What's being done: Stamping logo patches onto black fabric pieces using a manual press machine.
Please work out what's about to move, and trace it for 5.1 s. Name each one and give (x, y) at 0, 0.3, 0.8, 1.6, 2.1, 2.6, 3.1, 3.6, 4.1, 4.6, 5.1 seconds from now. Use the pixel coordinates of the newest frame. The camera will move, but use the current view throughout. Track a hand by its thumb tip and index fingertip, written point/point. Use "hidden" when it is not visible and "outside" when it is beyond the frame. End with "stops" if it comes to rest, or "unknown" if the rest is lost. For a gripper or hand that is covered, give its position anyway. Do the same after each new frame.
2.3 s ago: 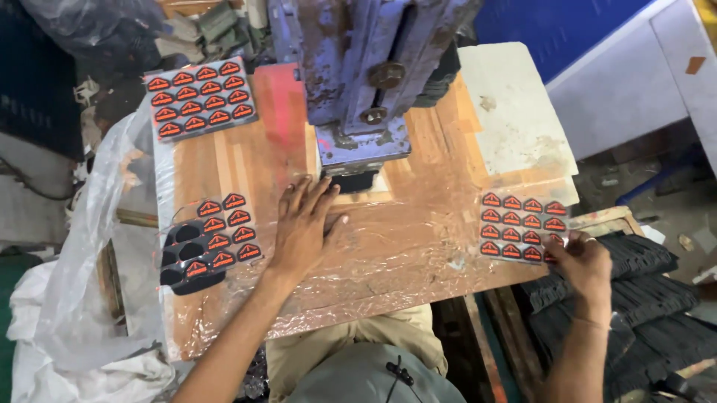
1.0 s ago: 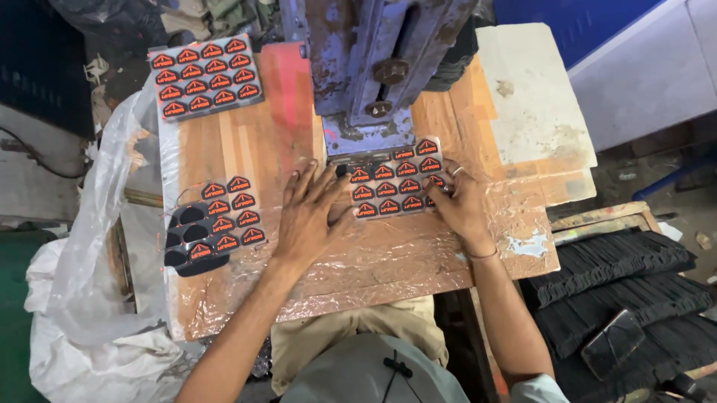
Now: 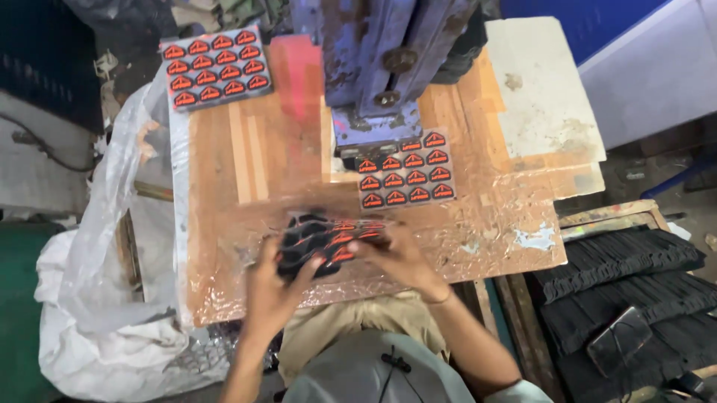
full clear sheet of orange logo patches: (404, 174) (404, 174) (404, 174) (386, 168) (322, 218) (245, 239) stops
half-used clear sheet of orange logo patches: (334, 241) (353, 237) (423, 247) (478, 191) (496, 201) stops
black fabric piece: (308, 246) (348, 237) (317, 215) hidden hidden hidden hidden hidden hidden hidden hidden
black fabric piece: (364, 161) (364, 161) (364, 161) (341, 153) (271, 185) (202, 201) (193, 207) stops
black fabric piece: hidden hidden hidden hidden hidden (369, 234) (369, 231) (347, 212) (370, 214) (374, 166) (370, 159)
small stack of black fabric pieces: hidden hidden hidden hidden (467, 54) (379, 181) (379, 182) (510, 122) (502, 130) stops
left hand: (312, 262)/(289, 235) (327, 202)/(327, 203) (357, 232)/(352, 222) (351, 159)/(312, 101) (283, 210)/(275, 199) (238, 209)/(185, 171) (367, 245)/(339, 183) (329, 218)/(323, 218) (375, 242)/(344, 196) (346, 202)/(327, 159) (353, 175)/(350, 154)
right hand: (357, 252)/(353, 237) (383, 231)/(360, 212) (452, 263)/(451, 249) (510, 190)/(531, 166) (470, 52)/(482, 28) (397, 266)/(401, 245) (379, 218)/(387, 178) (531, 128)/(540, 133) (378, 262)/(381, 232) (396, 174)/(400, 179) (387, 162)/(403, 163)

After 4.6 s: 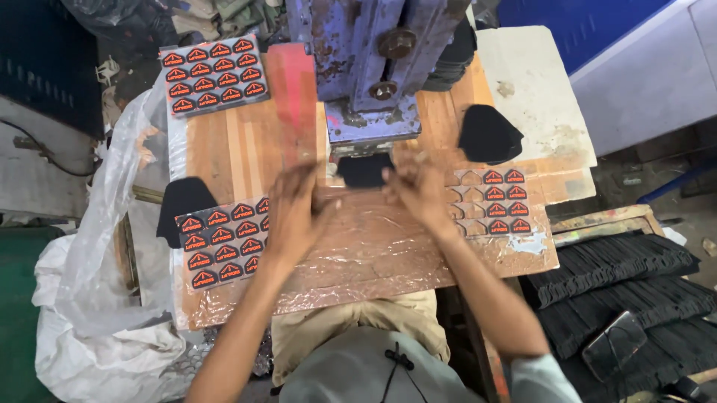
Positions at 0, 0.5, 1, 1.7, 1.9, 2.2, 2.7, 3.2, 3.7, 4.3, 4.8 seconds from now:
half-used clear sheet of orange logo patches: (485, 203) (485, 203) (485, 203) (485, 203) (485, 203) (485, 203) (485, 203) (485, 203) (476, 202) (353, 199) (351, 183)
black fabric piece: (365, 170) (361, 164) (361, 161) (357, 214) (372, 226) (380, 234) (356, 164) stops
left hand: (338, 206)/(319, 163) (345, 179)/(341, 159) (352, 175)/(332, 136) (341, 230)/(335, 230) (366, 258)/(365, 237) (333, 240)/(315, 196) (342, 191)/(335, 158) (345, 197)/(339, 167) (342, 196)/(344, 169) (341, 200)/(341, 168) (334, 201)/(339, 165)
right hand: (387, 179)/(391, 184) (378, 167)/(394, 167) (379, 172)/(387, 152) (386, 247)/(390, 224) (369, 259)/(378, 227) (399, 231)/(400, 226) (377, 156)/(388, 155) (379, 186)/(378, 160) (460, 202)/(485, 187) (401, 200)/(395, 191) (392, 183)/(396, 154)

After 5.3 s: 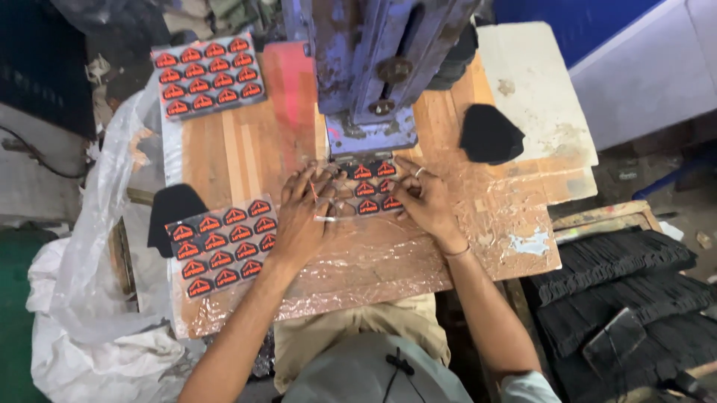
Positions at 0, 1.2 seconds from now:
full clear sheet of orange logo patches: (226, 247) (361, 249)
black fabric piece: (178, 218) (321, 213)
left hand: (337, 206)/(341, 172) (329, 208)/(326, 206)
right hand: (393, 190)/(396, 159) (379, 244)/(376, 234)

